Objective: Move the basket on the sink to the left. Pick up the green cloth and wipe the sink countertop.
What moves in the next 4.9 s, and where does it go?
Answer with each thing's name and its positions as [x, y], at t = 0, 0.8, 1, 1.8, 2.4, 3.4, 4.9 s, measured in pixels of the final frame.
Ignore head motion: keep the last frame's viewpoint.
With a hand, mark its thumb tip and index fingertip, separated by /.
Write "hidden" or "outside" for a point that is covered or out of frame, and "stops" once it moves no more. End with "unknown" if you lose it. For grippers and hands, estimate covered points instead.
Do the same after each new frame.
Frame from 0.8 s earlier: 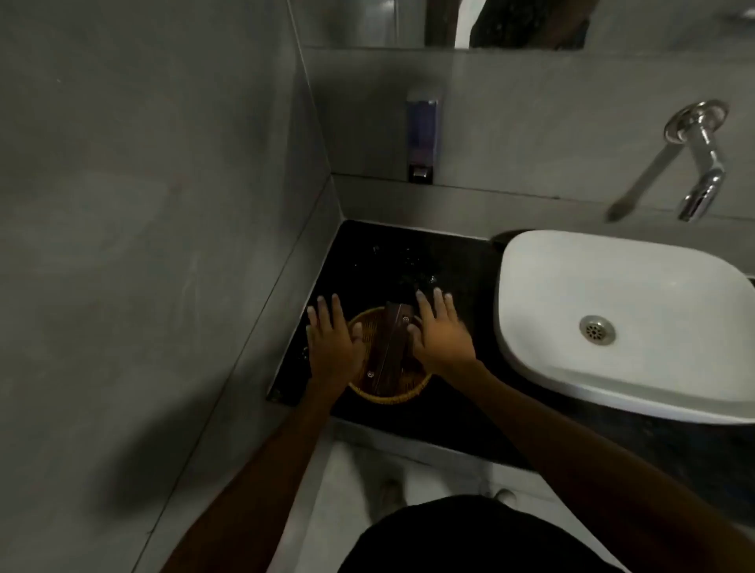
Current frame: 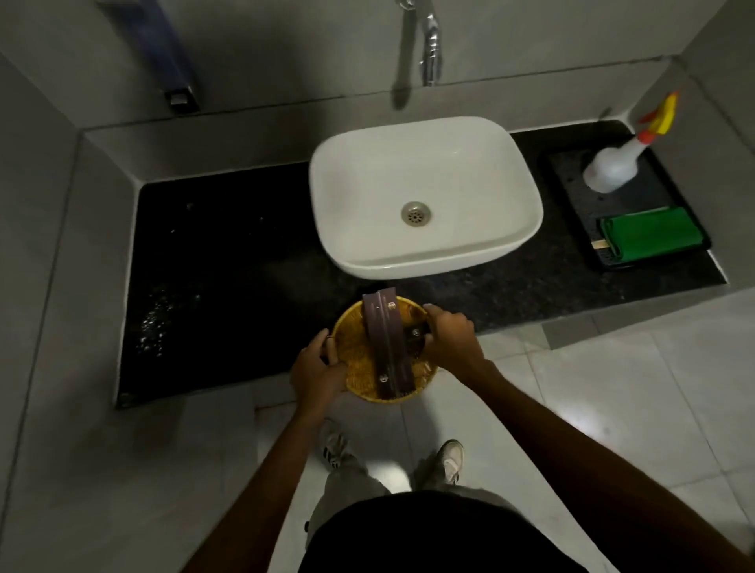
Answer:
round wicker basket with brown holder: [382, 348] [441, 321] stops
green cloth: [651, 234] [651, 234] [652, 226] [643, 170] [286, 281] [307, 267] [187, 240]
left hand: [338, 344]/[326, 330] [559, 290]/[554, 265] [620, 247]/[602, 231] [618, 182]/[612, 176] [209, 306]/[211, 305] [226, 279]/[215, 260] [168, 277]/[157, 262]
right hand: [428, 338]/[421, 319] [602, 260]/[613, 257] [656, 232]/[670, 224] [710, 149]/[669, 150] [292, 285]/[277, 264] [286, 272]/[284, 247] [159, 256]/[143, 245]

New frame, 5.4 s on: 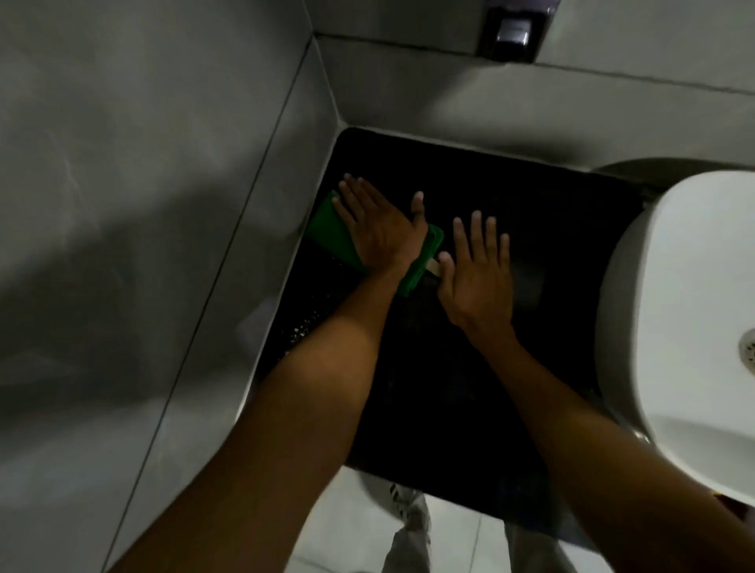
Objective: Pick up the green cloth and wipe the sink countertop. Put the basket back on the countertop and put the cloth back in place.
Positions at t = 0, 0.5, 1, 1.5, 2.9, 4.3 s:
round wicker basket with brown holder: outside outside outside outside outside [398, 355]
green cloth: [372, 240] [355, 277] [321, 441] [372, 444] [463, 291] [443, 244]
left hand: [414, 199]/[358, 188] [373, 263]/[320, 239] [325, 434]/[278, 414] [363, 475]/[392, 447] outside/[654, 522] [421, 235]/[396, 218]
right hand: [449, 256]/[465, 224] [451, 257]/[467, 226] [444, 279]/[458, 252] [419, 359]/[396, 366] outside [482, 241]/[495, 248]

